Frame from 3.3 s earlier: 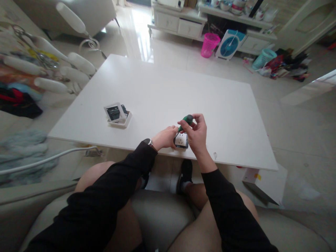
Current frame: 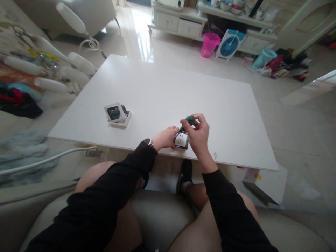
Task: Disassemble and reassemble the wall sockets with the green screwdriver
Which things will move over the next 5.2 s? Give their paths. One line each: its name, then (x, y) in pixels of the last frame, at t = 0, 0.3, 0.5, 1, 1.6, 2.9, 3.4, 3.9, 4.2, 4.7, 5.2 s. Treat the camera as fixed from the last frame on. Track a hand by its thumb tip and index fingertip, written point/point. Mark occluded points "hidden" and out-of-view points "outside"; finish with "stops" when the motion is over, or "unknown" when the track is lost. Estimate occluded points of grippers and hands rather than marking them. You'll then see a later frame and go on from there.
green screwdriver: (185, 125) (190, 121) (214, 120) (197, 137) (210, 126) (204, 130) (205, 129) (202, 128) (198, 130) (189, 129) (190, 128)
white socket cover frame: hidden (193, 140) (193, 140) (191, 141) (199, 127) (182, 120) (181, 118) (183, 117) (176, 116) (172, 121) (174, 122)
right hand: (181, 120)/(189, 121) (187, 117)/(192, 114) (208, 111)/(211, 108) (190, 141)/(194, 138) (203, 130)/(204, 131) (197, 118)/(200, 119) (201, 116)/(200, 119) (193, 118)/(198, 120) (188, 124)/(189, 119) (173, 136)/(180, 117) (177, 138)/(182, 119)

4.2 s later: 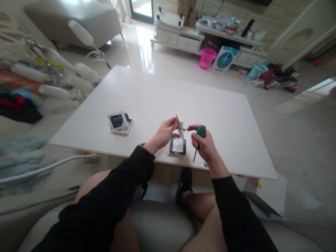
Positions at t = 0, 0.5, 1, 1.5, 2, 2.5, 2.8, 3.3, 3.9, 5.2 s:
green screwdriver: (200, 139) (190, 138) (190, 137) (187, 145) (186, 146) (186, 146) (187, 146) (188, 147) (194, 139) (193, 138)
white socket cover frame: (180, 127) (176, 131) (177, 132) (179, 145) stops
left hand: (181, 120)/(181, 124) (182, 124)/(181, 125) (178, 124)/(181, 118) (174, 157)/(179, 140) (172, 153)/(176, 143) (173, 153)/(176, 144) (172, 153)/(175, 142) (172, 153)/(175, 143) (172, 154)/(176, 141) (174, 156)/(182, 135)
right hand: (190, 133)/(190, 128) (175, 144)/(181, 126) (179, 146)/(183, 127) (183, 154)/(184, 140) (183, 155)/(182, 141) (182, 155)/(182, 142) (182, 155)/(181, 140) (182, 155)/(181, 138) (189, 140)/(191, 132) (192, 139)/(193, 140)

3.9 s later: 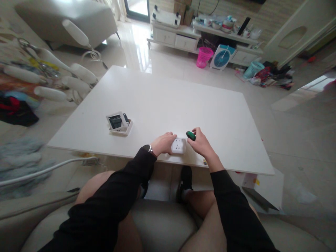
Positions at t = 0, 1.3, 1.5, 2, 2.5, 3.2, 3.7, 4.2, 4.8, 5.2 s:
green screwdriver: (193, 137) (192, 137) (192, 138) (192, 136) (195, 153) stops
white wall socket with back box: (178, 146) (179, 147) (178, 147) (179, 146) (182, 138) (189, 132) stops
white socket cover frame: (178, 145) (179, 146) (178, 146) (179, 146) (183, 137) (190, 132) stops
left hand: (171, 153)/(175, 140) (174, 155)/(182, 134) (171, 156)/(180, 134) (169, 154)/(179, 134) (174, 147)/(181, 129) (187, 135)/(184, 124) (186, 133)/(185, 123) stops
right hand: (188, 139)/(190, 131) (191, 137)/(192, 138) (191, 137)/(192, 138) (190, 135)/(192, 133) (187, 129)/(186, 130) (197, 123)/(196, 125) stops

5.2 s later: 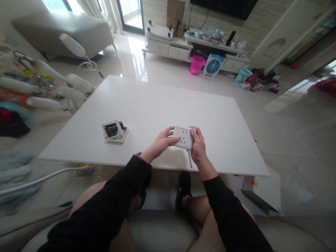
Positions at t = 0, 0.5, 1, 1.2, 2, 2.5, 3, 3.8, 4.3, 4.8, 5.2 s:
white wall socket with back box: (183, 138) (182, 138) (180, 135) (180, 135) (185, 133) (230, 130) (226, 132) (222, 135) stops
white socket cover frame: (183, 138) (182, 138) (180, 135) (180, 135) (188, 132) (232, 129) (227, 131) (223, 134) stops
open white socket back box: (117, 137) (117, 137) (117, 137) (117, 137) (117, 137) (117, 137) (117, 137) (117, 137) (115, 139) (134, 141) (165, 150)
white socket cover frame: (112, 129) (112, 129) (112, 129) (112, 129) (112, 129) (112, 129) (112, 129) (112, 129) (112, 130) (133, 133) (164, 142)
black socket module: (113, 130) (113, 130) (113, 130) (113, 130) (113, 130) (113, 130) (113, 130) (113, 130) (111, 131) (133, 133) (163, 143)
left hand: (181, 138)/(180, 130) (181, 138)/(178, 131) (179, 132)/(172, 130) (175, 128)/(170, 130) (176, 130)/(176, 129) (175, 130)/(175, 128) (174, 132)/(175, 130) (171, 127)/(171, 124) (158, 120)/(159, 117) (149, 118)/(150, 115) (159, 136)/(158, 129)
right hand: (191, 129)/(190, 130) (190, 129)/(189, 130) (180, 134)/(190, 127) (172, 139)/(188, 126) (178, 136)/(192, 126) (222, 132)/(236, 130) (220, 134)/(232, 131) unknown

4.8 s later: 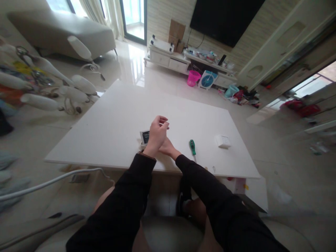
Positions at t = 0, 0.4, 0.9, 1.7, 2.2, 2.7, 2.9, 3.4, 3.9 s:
open white socket back box: (145, 145) (174, 154) stops
white socket cover frame: (145, 137) (174, 146) (175, 147) (176, 146) (157, 141) (156, 145) (157, 146) (156, 140) (156, 140)
black socket module: (146, 137) (174, 147) stops
left hand: (167, 124)/(167, 121) (170, 140)/(168, 134) (171, 145)/(169, 135) (170, 142)/(170, 142) (150, 136)/(150, 138) (149, 142)/(149, 140) (149, 142)/(151, 139) (173, 146)/(172, 143) (172, 146)/(173, 144)
right hand: (154, 149)/(159, 130) (178, 159)/(181, 137) (218, 146)/(223, 139) (204, 137)/(205, 131) (193, 146)/(192, 145) (189, 151)/(188, 147) (188, 150)/(187, 147) (181, 152)/(177, 149) (182, 149)/(182, 149)

